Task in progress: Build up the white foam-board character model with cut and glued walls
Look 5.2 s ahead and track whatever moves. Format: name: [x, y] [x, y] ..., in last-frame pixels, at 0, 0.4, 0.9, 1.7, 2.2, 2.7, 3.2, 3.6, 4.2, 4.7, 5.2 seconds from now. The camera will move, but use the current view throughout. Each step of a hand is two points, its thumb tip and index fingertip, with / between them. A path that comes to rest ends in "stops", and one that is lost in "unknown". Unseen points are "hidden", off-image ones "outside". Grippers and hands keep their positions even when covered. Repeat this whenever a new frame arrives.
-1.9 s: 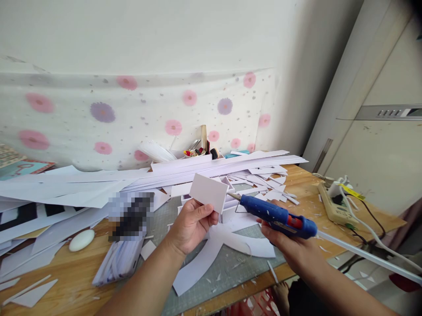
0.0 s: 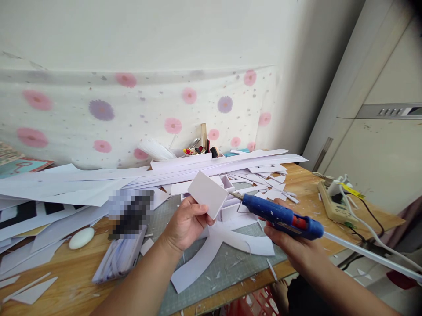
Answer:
blue hot glue gun: [281, 216] [278, 217] [279, 221] [280, 188] [296, 188] [309, 188] stops
small white foam-board rectangle: [208, 194] [206, 195] [206, 197] [207, 199] [219, 197] [221, 199] [234, 205] [237, 207] stops
right hand: [265, 225]/[273, 232] [265, 226]/[278, 235] [265, 232]/[275, 237] [275, 195]/[277, 196] unknown

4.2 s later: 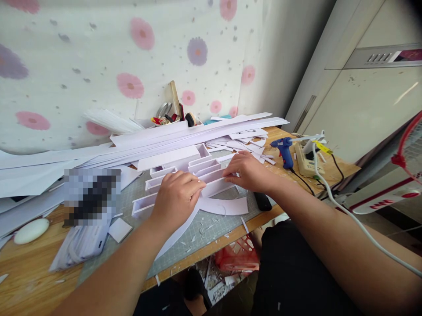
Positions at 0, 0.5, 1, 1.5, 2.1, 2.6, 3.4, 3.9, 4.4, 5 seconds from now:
small white foam-board rectangle: [213, 176] [213, 176] [212, 175] [211, 177] [218, 174] stops
left hand: [198, 186]/[204, 188] [197, 186]/[207, 188] [192, 187]/[207, 188] [191, 181]/[200, 176] [200, 188]/[211, 184] [199, 186]/[209, 186] [197, 188]/[212, 185] stops
right hand: [226, 177]/[223, 180] [227, 177]/[225, 180] [235, 177]/[225, 175] [226, 179]/[224, 182] [237, 169]/[229, 170] [240, 176]/[232, 177] [229, 180]/[227, 182] [235, 166]/[233, 169] [232, 177]/[233, 175] [232, 177]/[233, 175]

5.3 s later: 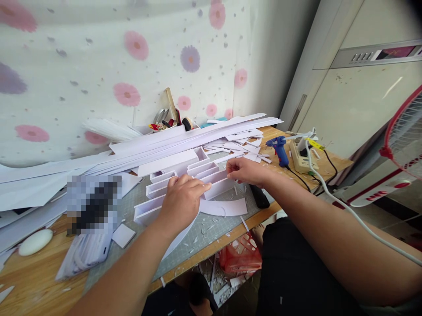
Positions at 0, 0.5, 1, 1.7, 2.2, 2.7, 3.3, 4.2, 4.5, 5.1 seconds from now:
small white foam-board rectangle: [217, 176] [209, 181] stops
bunch of tiny foam scraps: hidden hidden hidden hidden hidden [196, 289] [202, 286] [200, 307] [154, 173] hidden
left hand: [195, 191]/[213, 187] [178, 179]/[192, 173] [178, 186]/[188, 187] [174, 179]/[183, 177] outside [207, 299]/[200, 278] [207, 308]/[216, 262] [204, 276]/[216, 285] [154, 158]/[163, 161] [198, 124]/[205, 135]
right hand: [231, 177]/[230, 176] [221, 174]/[219, 174] [213, 188]/[207, 191] [231, 220]/[224, 219] [217, 228]/[203, 234] [191, 281]/[171, 290] [232, 240]/[226, 245] [216, 257]/[196, 266] [223, 234]/[207, 242] [233, 246]/[215, 262]

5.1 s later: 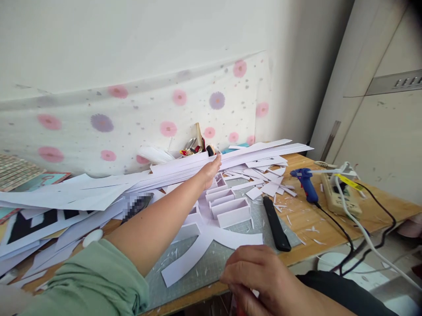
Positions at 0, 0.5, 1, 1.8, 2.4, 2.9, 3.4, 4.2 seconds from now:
long white foam-board strip: [178, 186] [198, 182] [179, 157] [175, 218] [158, 272] [144, 285] outside [132, 292]
left hand: [219, 154]/[225, 162] [195, 190]/[198, 177] [180, 170]/[177, 156] [163, 218]/[167, 215] [142, 298]/[146, 289] [146, 295]/[149, 290] outside outside/[125, 305]
right hand: [239, 282]/[221, 293] [237, 291]/[223, 302] [224, 269]/[208, 273] [231, 204]/[232, 199] [210, 217]/[206, 218] [192, 248]/[187, 235] [183, 290]/[178, 274] [202, 235]/[195, 231]

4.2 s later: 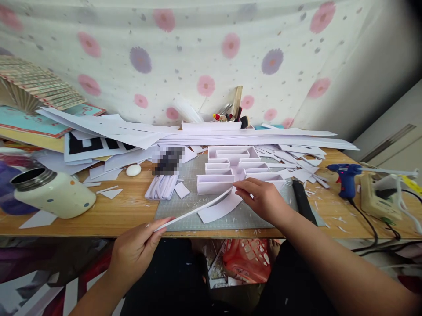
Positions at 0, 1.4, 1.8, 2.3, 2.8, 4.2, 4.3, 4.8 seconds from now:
long white foam-board strip: [196, 210] [206, 212] [201, 209] [200, 207] [202, 205] [204, 202] stops
black utility knife: [303, 202] [303, 202] [303, 202] [303, 202] [303, 202] [308, 201] [326, 199] [255, 231]
left hand: [164, 230]/[172, 219] [181, 225]/[197, 220] [177, 221]/[192, 213] [179, 218]/[187, 217] [185, 213]/[192, 211] [187, 210]/[186, 215] [187, 210]/[185, 218] [185, 212]/[185, 219]
right hand: [239, 190]/[233, 186] [239, 189]/[234, 191] [236, 186]/[233, 190] [235, 185]/[232, 190] [239, 187]/[232, 188] [320, 203]/[307, 196] [322, 204]/[314, 190] [233, 241]/[230, 230]

